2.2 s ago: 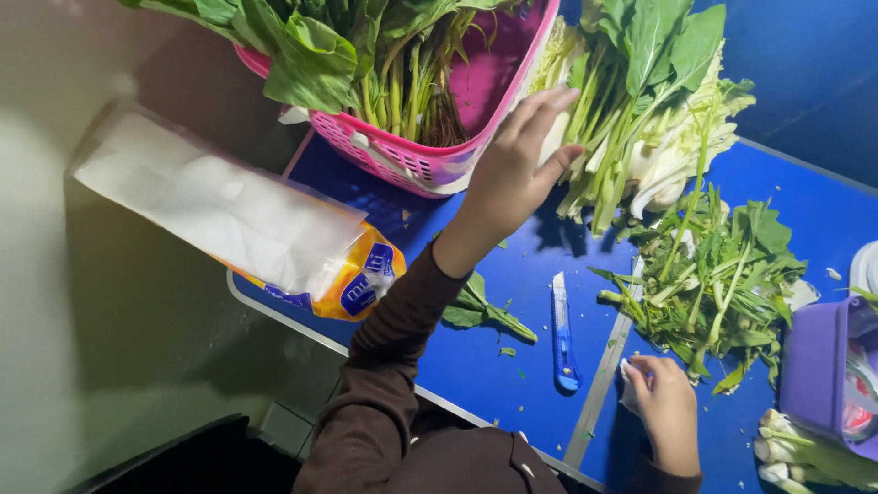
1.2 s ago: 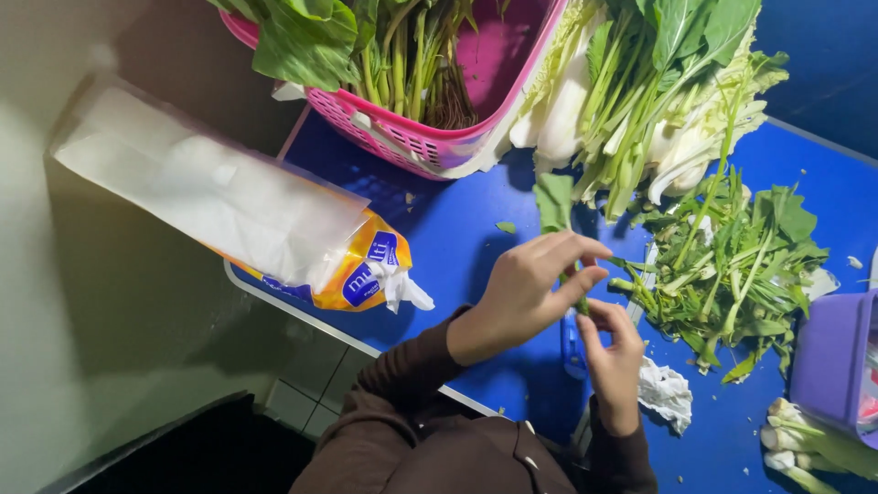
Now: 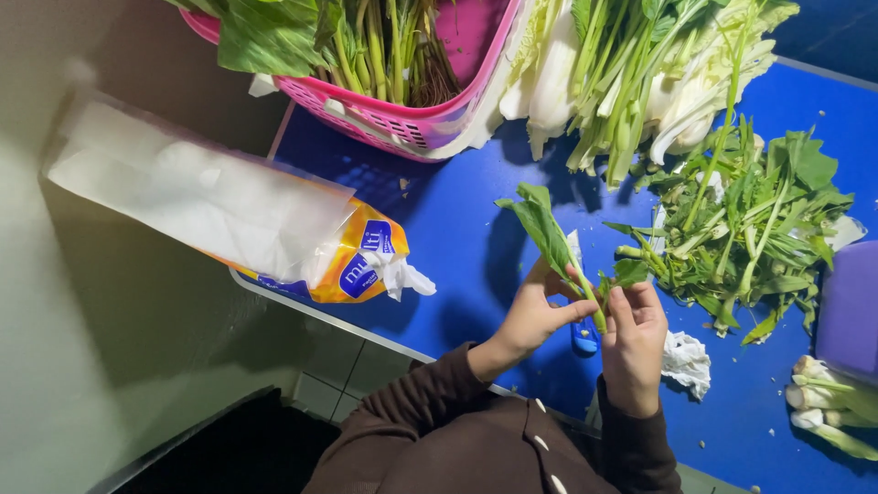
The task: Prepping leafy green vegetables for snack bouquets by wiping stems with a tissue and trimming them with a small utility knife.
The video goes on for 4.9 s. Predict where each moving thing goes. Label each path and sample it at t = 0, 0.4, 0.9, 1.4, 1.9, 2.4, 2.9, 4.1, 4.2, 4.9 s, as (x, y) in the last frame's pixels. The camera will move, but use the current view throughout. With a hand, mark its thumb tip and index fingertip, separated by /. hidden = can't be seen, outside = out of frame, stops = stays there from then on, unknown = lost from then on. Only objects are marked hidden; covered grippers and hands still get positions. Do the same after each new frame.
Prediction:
crumpled white tissue: (685, 362) (685, 362) (685, 362) (685, 362) (685, 362) (685, 362) (685, 362) (685, 362) (639, 340) (567, 324)
leafy green stalk with long stem: (556, 244) (555, 224) (516, 222) (470, 204) (530, 216) (553, 207) (757, 259) (447, 246) stops
single green leaf with short stem: hidden hidden hidden hidden hidden hidden (479, 261) (515, 227) (513, 225) (555, 242)
left hand: (598, 305)/(579, 269) (585, 291)/(566, 259) (576, 286)/(559, 260) (538, 271)/(525, 251) (579, 291)/(574, 279) (572, 282)/(539, 244) (537, 269)/(479, 231) (539, 286)/(521, 228) (538, 284)/(521, 229) (569, 298)/(576, 282)
right hand: (620, 290)/(618, 286) (580, 302)/(581, 284) (607, 287)/(606, 284) (741, 275)/(739, 266) (569, 302)/(577, 281) (590, 288)/(589, 281) (697, 297)/(687, 286) (629, 323)/(643, 313) (634, 341)/(653, 329) (578, 313)/(582, 309)

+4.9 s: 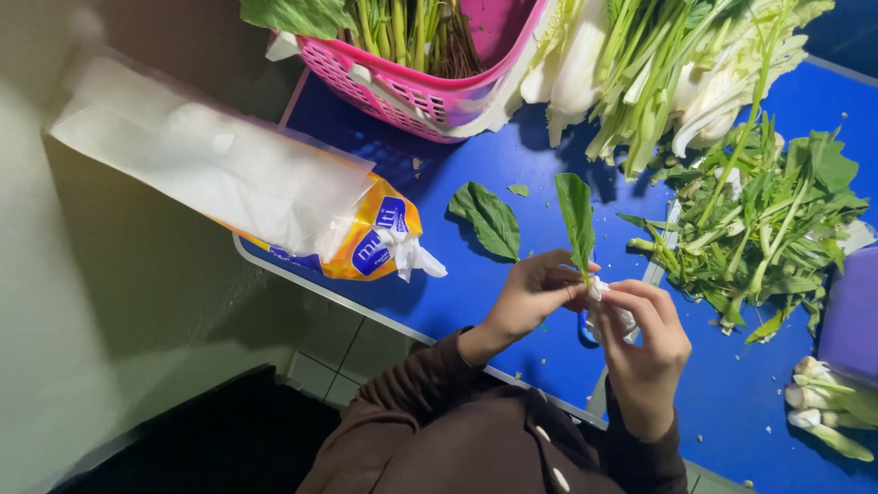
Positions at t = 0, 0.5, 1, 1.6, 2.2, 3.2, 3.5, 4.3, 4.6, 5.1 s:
blue utility knife: (586, 327) (586, 327) (586, 327) (586, 327) (586, 327) (607, 305) (613, 307) (616, 307) (623, 305) (650, 315)
crumpled white tissue: (609, 305) (595, 298) (623, 335) (606, 332) hidden (672, 355) stops
single green leaf with short stem: (578, 226) (571, 232) (540, 214) (535, 212) (516, 243) (511, 245) (518, 251) (527, 262) (526, 276) (532, 275)
left hand: (588, 285)/(597, 269) (588, 278)/(590, 279) (567, 249)/(572, 244) (565, 246)/(568, 240) (587, 268)/(569, 249) (576, 259)/(548, 247) (588, 268)/(559, 253) (599, 274)/(569, 266) (604, 282)/(573, 268) (609, 287)/(579, 274)
right hand: (600, 299)/(604, 295) (597, 308)/(597, 303) (619, 320)/(628, 304) (608, 309)/(610, 304) (589, 292)/(616, 281) (605, 320)/(601, 275) (604, 315)/(631, 268) (623, 320)/(639, 274) (629, 321)/(641, 280) (671, 314)/(672, 280)

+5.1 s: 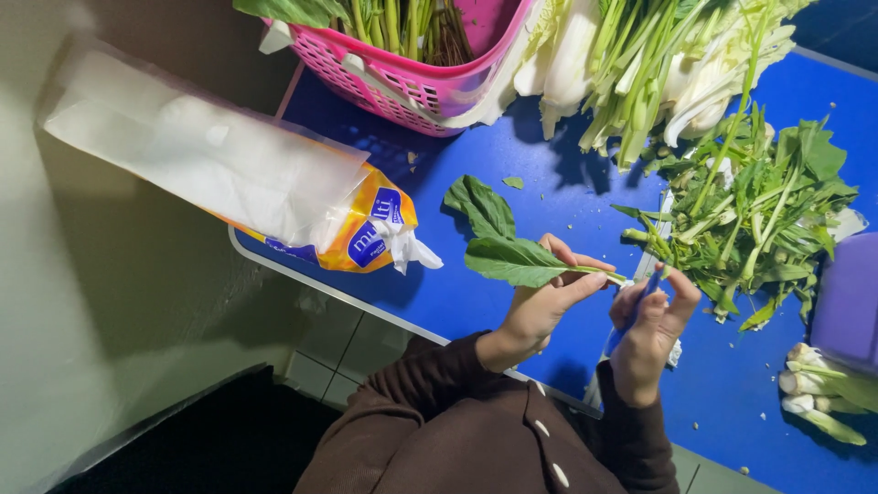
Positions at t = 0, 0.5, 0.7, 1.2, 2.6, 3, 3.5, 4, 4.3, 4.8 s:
blue utility knife: (642, 299) (668, 291) (634, 291) (635, 305) (636, 314) (639, 311) (655, 311) (671, 314) (630, 293) (689, 303)
crumpled white tissue: (668, 346) (668, 346) (622, 303) (616, 296) (631, 335) (629, 336) (624, 320) stops
leafy green stalk with long stem: (484, 211) (484, 211) (484, 211) (484, 211) (484, 211) (484, 211) (494, 230) (551, 259) (549, 278) (548, 260)
single green leaf with short stem: (525, 263) (523, 245) (518, 244) (537, 264) hidden hidden hidden hidden hidden hidden
left hand: (601, 274)/(572, 261) (577, 262)/(564, 265) (570, 252)/(555, 257) (608, 282)/(586, 278) outside (599, 136)/(598, 90) (492, 258)/(511, 251) (555, 257)/(558, 249) (562, 278)/(568, 272) (554, 264)/(559, 262)
right hand: (663, 298)/(663, 265) (632, 288)/(644, 254) (617, 303)/(638, 288) (618, 280)/(622, 278) (623, 313)/(623, 319) (628, 313)/(623, 312) (632, 307)/(643, 310) (635, 296)/(679, 269) (626, 274)/(629, 262) (675, 267)/(665, 269)

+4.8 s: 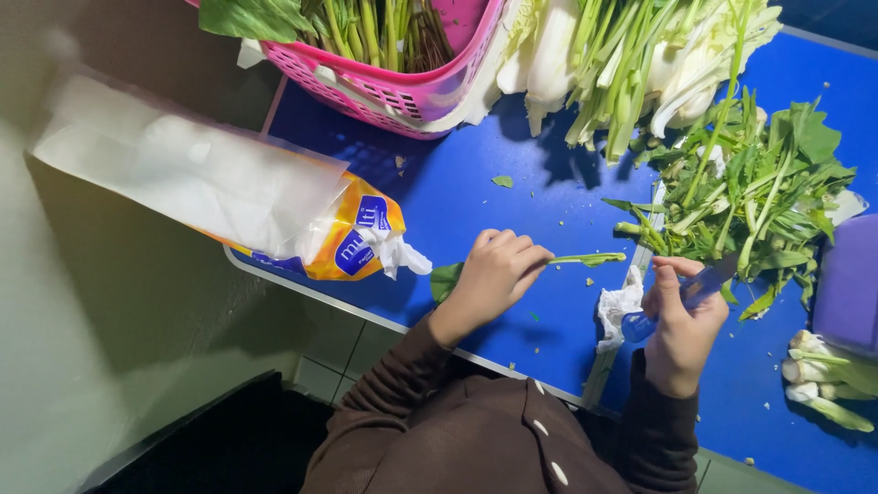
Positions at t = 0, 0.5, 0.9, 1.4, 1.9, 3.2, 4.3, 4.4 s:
blue utility knife: (682, 298) (616, 284) (674, 281) (706, 278) (852, 260) hidden (601, 309) (601, 309)
crumpled white tissue: (617, 310) (617, 310) (617, 310) (617, 310) (617, 310) (606, 282) (585, 260) (585, 260)
leafy green stalk with long stem: (528, 263) (527, 269) (528, 272) (546, 273) (471, 244) (497, 254) (503, 270) (504, 270)
left hand: (544, 263)/(549, 261) (553, 267)/(555, 267) (555, 271)/(557, 271) (570, 277)/(577, 272) (495, 247)/(501, 240) (524, 256)/(529, 250) (530, 267)/(538, 261) (529, 266)/(541, 258)
right hand: (665, 262)/(656, 264) (601, 278)/(608, 257) (639, 259)/(642, 264) (686, 245)/(684, 260) (842, 234)/(846, 258) (643, 288)/(671, 234) (605, 282)/(608, 232) (606, 284)/(604, 238)

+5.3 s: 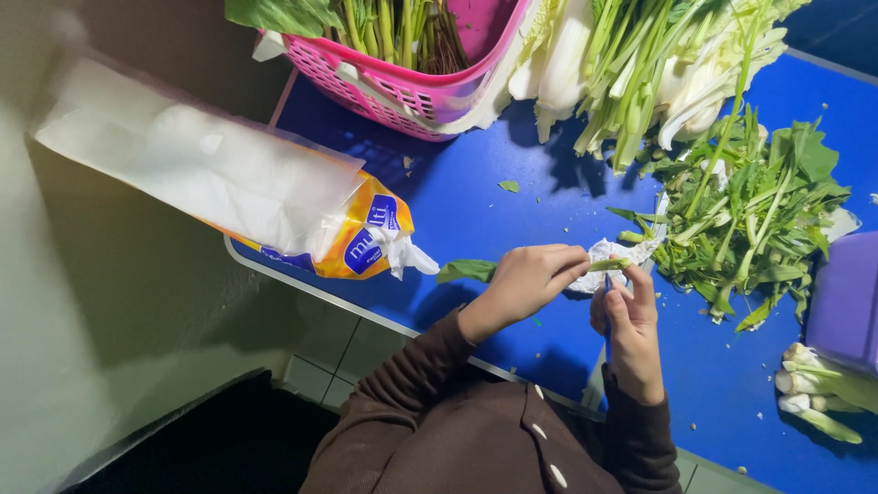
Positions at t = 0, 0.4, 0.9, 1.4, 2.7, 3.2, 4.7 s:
blue utility knife: (608, 305) (609, 313) (614, 314) (623, 300) (745, 269) (655, 262) (640, 298)
crumpled white tissue: (613, 261) (613, 261) (613, 261) (613, 261) (613, 261) (631, 231) (619, 277)
leafy green stalk with long stem: (521, 270) (507, 262) (512, 262) (530, 283) (501, 260) (527, 287) (532, 283)
left hand: (585, 263)/(583, 270) (594, 261)/(584, 266) (601, 267)/(590, 274) (605, 275)/(609, 288) (556, 242)/(575, 238) (561, 266)/(569, 252) (582, 278)/(580, 280)
right hand: (614, 293)/(618, 259) (618, 290)/(622, 259) (621, 301)/(628, 273) (628, 303)/(628, 284) (716, 253)/(791, 236) (628, 247)/(639, 246) (618, 278)/(618, 276)

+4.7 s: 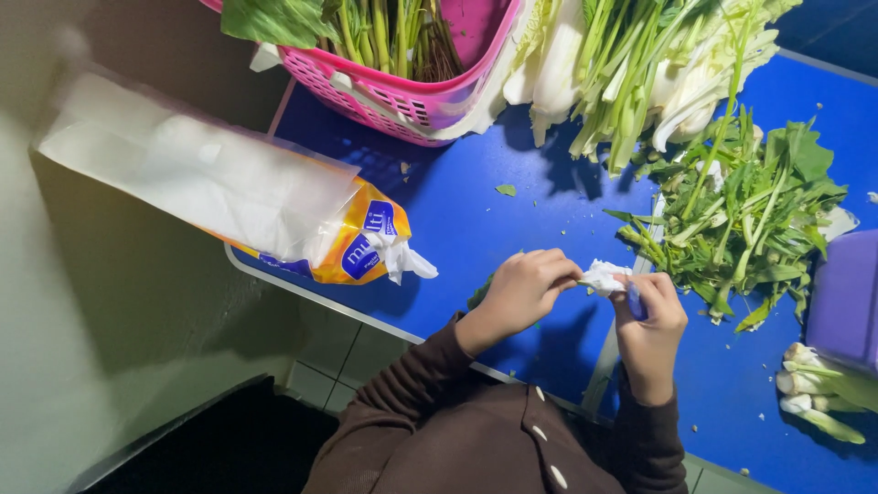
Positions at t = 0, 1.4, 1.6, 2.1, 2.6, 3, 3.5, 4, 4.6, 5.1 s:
blue utility knife: (635, 299) (657, 318) (652, 322) (666, 322) (629, 359) (662, 302) (629, 331) (663, 298) (650, 320) (642, 331)
crumpled white tissue: (605, 279) (623, 295) (619, 296) (625, 294) (555, 299) (610, 224) (548, 269) (623, 260) stops
leafy green stalk with long stem: (528, 285) outside hidden hidden hidden hidden hidden hidden hidden hidden
left hand: (577, 280)/(576, 282) (626, 61)/(665, 59) outside outside (575, 159)/(588, 135) (469, 221)/(484, 199) outside outside (414, 57)/(421, 20) (422, 56)/(437, 24)
right hand: (613, 280)/(613, 278) (639, 309)/(648, 285) (636, 314)/(642, 291) (637, 314)/(655, 292) (567, 317)/(572, 298) (618, 248)/(627, 240) (568, 285)/(573, 280) (640, 298)/(681, 267) (630, 335)/(656, 285) (625, 346)/(645, 300)

